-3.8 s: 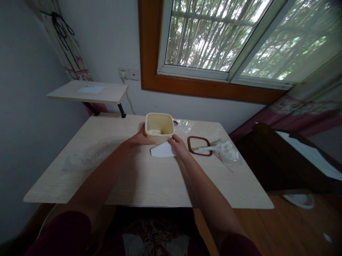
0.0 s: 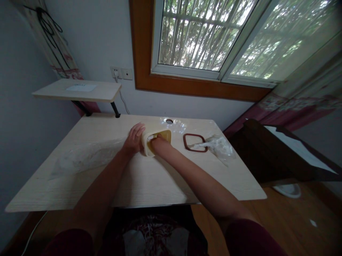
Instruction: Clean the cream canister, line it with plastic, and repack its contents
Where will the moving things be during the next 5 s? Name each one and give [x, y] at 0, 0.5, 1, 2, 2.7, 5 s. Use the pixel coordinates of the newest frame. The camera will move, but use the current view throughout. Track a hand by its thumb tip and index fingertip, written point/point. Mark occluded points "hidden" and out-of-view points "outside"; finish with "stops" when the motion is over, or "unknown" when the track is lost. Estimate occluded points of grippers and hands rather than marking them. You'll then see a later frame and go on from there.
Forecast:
white paper tissue: [152, 137] [150, 134] hidden hidden [152, 152] hidden
right hand: [153, 145]/[153, 146] [151, 141]/[151, 140] [149, 149]/[144, 150] [148, 147]/[143, 148] [152, 151]/[149, 153] unknown

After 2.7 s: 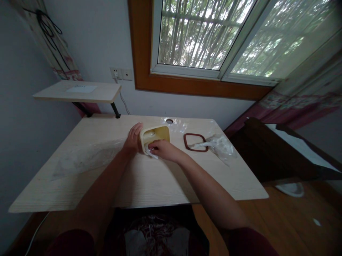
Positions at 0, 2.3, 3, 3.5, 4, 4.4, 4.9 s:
white paper tissue: [152, 153] hidden [148, 150] [148, 149] [148, 148] [148, 148] [157, 144]

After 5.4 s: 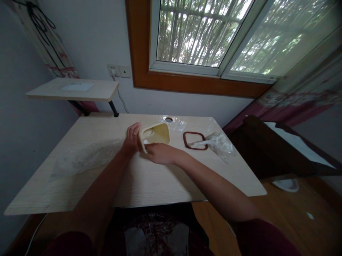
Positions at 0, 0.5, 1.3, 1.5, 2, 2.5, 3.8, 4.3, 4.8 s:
white paper tissue: [146, 144] [149, 148] [150, 151] [151, 151] [150, 136] [149, 134] [144, 130] [145, 135] [147, 141]
right hand: [147, 155]/[146, 155] [158, 153]/[145, 152] [147, 150]/[145, 149] [148, 152]/[145, 149] [152, 141]/[152, 141] [149, 145]/[146, 145] [147, 137]/[148, 135] unknown

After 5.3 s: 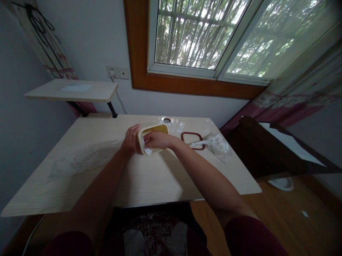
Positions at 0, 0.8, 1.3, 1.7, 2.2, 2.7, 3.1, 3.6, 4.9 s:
cream square canister: [152, 139] [152, 138] [154, 141] [151, 139] [152, 138] [151, 135] [149, 132] [150, 131] [151, 137]
white paper tissue: [147, 148] [151, 138] [147, 143] [147, 145] [149, 144] [149, 144] [143, 139] [152, 140] [150, 141]
right hand: [146, 148]/[144, 149] [159, 140]/[151, 140] [150, 151]/[149, 151] [152, 157]/[144, 154] [154, 157]/[147, 149] [154, 155]/[148, 146] [146, 149]/[145, 148] [158, 144]/[155, 143] [154, 151]/[152, 145]

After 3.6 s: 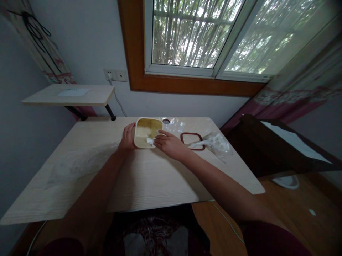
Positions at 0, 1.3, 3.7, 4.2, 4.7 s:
cream square canister: [148, 133] [149, 139] stops
white paper tissue: [151, 142] [148, 144] hidden [148, 134] [147, 137]
left hand: [146, 144]/[135, 125] [144, 143]/[138, 130] stops
right hand: [156, 146]/[154, 145] [153, 153]/[150, 147] unknown

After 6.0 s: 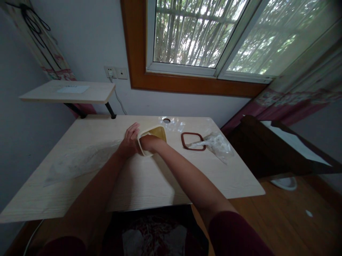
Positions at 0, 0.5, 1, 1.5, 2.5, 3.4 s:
white paper tissue: [145, 141] [146, 137] [148, 151] [148, 152] [150, 142] [153, 142]
right hand: [138, 146]/[140, 144] [144, 151]/[142, 150] [154, 159]/[143, 153] [147, 153]/[144, 145] [151, 141]/[150, 138] [154, 149]/[154, 147]

